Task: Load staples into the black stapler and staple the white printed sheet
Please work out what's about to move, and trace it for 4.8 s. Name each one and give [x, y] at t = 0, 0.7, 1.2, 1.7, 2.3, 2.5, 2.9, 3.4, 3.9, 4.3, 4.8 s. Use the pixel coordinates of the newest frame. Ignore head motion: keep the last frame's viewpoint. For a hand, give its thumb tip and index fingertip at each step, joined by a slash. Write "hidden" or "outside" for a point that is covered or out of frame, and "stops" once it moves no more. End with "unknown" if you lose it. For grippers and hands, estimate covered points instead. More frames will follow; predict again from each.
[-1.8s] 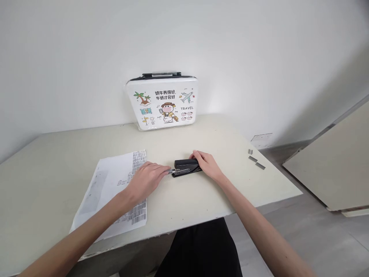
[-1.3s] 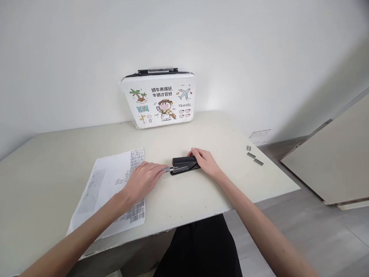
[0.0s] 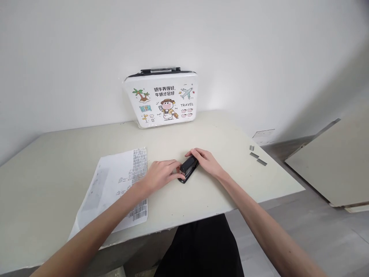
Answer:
black stapler: [189, 168] [187, 172] [186, 172] [187, 173] [189, 178] [188, 178] [183, 182] [182, 183] [183, 183] [198, 175] [184, 181]
white printed sheet: [115, 190] [115, 198] [140, 173] [146, 173] [151, 169] [151, 169] [150, 170] [150, 170] stops
left hand: [186, 175]/[178, 173] [114, 243]/[125, 214] [142, 202]/[158, 189] [173, 193]/[177, 173] [186, 191]/[186, 168] [187, 192]/[187, 169] [186, 192]/[186, 170] [187, 192]/[187, 169] [187, 192]/[187, 168] [186, 192]/[186, 167] [185, 194]/[184, 166]
right hand: [191, 150]/[186, 158] [189, 155]/[189, 165] [188, 156]/[189, 165] [188, 156]/[189, 166] [186, 164]/[189, 173] [181, 158]/[181, 166] [166, 164]/[167, 169] [165, 166]/[168, 168] [168, 167]/[169, 168] [170, 168]/[169, 163] [176, 163]/[176, 172]

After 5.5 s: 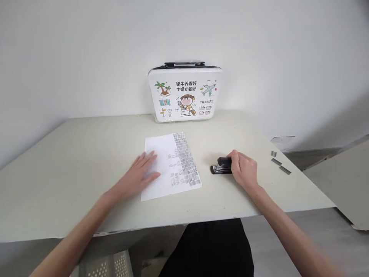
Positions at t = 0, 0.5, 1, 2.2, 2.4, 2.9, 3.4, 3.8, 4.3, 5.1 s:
black stapler: [224, 165] [228, 161] [228, 154] [183, 158] [184, 159] [186, 158] [178, 159] [183, 156] [183, 155] [187, 154]
white printed sheet: [170, 164] [177, 162] [239, 151] [240, 155] stops
strip of staples: hidden hidden hidden hidden hidden hidden hidden [159, 151] [160, 153] [170, 163]
left hand: [159, 176]/[159, 157] [157, 178]/[158, 158] [223, 164]/[217, 147] [160, 146]/[162, 149] [156, 145]/[159, 148] [154, 143]/[160, 148] [154, 146]/[169, 151] [157, 147]/[166, 151] [160, 148]/[165, 148] [172, 157]/[177, 150]
right hand: [235, 152]/[226, 163] [225, 161]/[227, 157] [227, 155]/[229, 149] [196, 149]/[190, 150] [199, 149]/[194, 149] [188, 161]/[190, 157] [192, 164]/[179, 167] [197, 162]/[185, 160] [199, 161]/[187, 159] [191, 158]/[190, 155]

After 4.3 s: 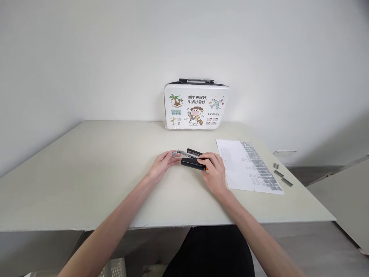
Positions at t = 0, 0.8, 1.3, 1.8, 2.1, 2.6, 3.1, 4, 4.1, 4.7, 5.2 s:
black stapler: [194, 159] [198, 159] [174, 143] [169, 139] [169, 139] [169, 139] [169, 139] [170, 137] [166, 137] [147, 136] [148, 137]
strip of staples: [175, 155] [184, 165] [173, 155] [168, 153] [191, 154] [278, 171] [282, 173] stops
left hand: [173, 151]/[177, 152] [184, 160]/[188, 155] [172, 153]/[174, 153] [169, 151]/[168, 150] [175, 149]/[175, 151] [183, 154]/[183, 157] [184, 161]/[176, 165] [197, 145]/[194, 137] [192, 140]/[190, 135] [172, 136]/[171, 133] [175, 157]/[176, 158]
right hand: [208, 166]/[198, 163] [201, 162]/[201, 159] [174, 146]/[177, 142] [170, 151]/[169, 151] [194, 153]/[193, 155] [284, 173]/[283, 174] [230, 183]/[226, 187] stops

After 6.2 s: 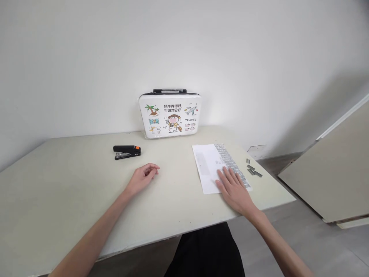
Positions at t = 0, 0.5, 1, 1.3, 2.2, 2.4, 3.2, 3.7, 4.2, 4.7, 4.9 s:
white printed sheet: [219, 168] [165, 198] [122, 214] [122, 216] [119, 213] [120, 211] [120, 203] stops
strip of staples: [251, 168] [251, 168] [250, 167] [223, 165] [145, 158] stops
long strip of staples: [258, 174] [258, 174] hidden hidden [146, 162] [146, 158] stops
left hand: [157, 170]/[158, 171] [161, 181]/[160, 169] [125, 196]/[129, 178] [125, 196]/[129, 182] [125, 194]/[124, 182] [124, 192]/[123, 181] [116, 179]/[107, 171] [110, 177]/[105, 171] [110, 179]/[107, 172] stops
right hand: [217, 183]/[218, 171] [185, 207]/[187, 183] [242, 166]/[255, 160] [216, 157]/[219, 151] [147, 146]/[142, 150] [153, 143]/[147, 149] [197, 190]/[191, 189] [201, 189]/[197, 190] stops

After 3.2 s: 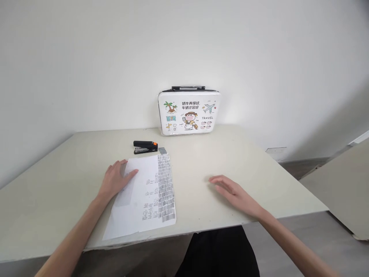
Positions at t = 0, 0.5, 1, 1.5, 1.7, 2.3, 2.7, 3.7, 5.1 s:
black stapler: [145, 146] [145, 146] [145, 146] [145, 146] [145, 146] [145, 146] [145, 146] [190, 159] [216, 189]
left hand: [136, 170]/[127, 162] [131, 167]/[126, 162] [131, 169]/[127, 163] [131, 170]/[128, 164] [131, 170]/[127, 164] [131, 168]/[127, 163] [139, 147]/[135, 139] [189, 162]/[184, 156] [185, 181]/[181, 179]
right hand: [217, 186]/[211, 184] [222, 185]/[216, 186] [222, 186]/[216, 188] [221, 186]/[216, 189] [222, 187]/[217, 188] [224, 186]/[218, 189] [224, 185]/[217, 188] [229, 179]/[222, 180] [230, 178]/[220, 184]

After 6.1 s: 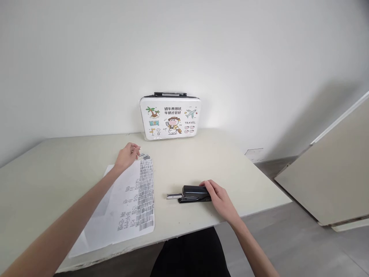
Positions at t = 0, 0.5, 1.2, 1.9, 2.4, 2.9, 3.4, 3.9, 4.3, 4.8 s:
black stapler: [195, 194] [196, 193] [196, 193] [197, 194] [198, 197] [200, 199] [199, 201] [199, 203] [199, 204] [201, 201]
white printed sheet: [118, 203] [118, 203] [118, 203] [118, 203] [118, 203] [118, 203] [118, 203] [126, 207] [133, 205] [152, 198]
left hand: [140, 148]/[140, 150] [175, 188]/[178, 186] [177, 197]/[179, 196] [172, 204]/[173, 200] [192, 207]/[186, 204] [195, 207]/[188, 206] [153, 218]/[157, 203] [137, 252]/[145, 222] [143, 244]/[157, 224] [163, 233]/[175, 216]

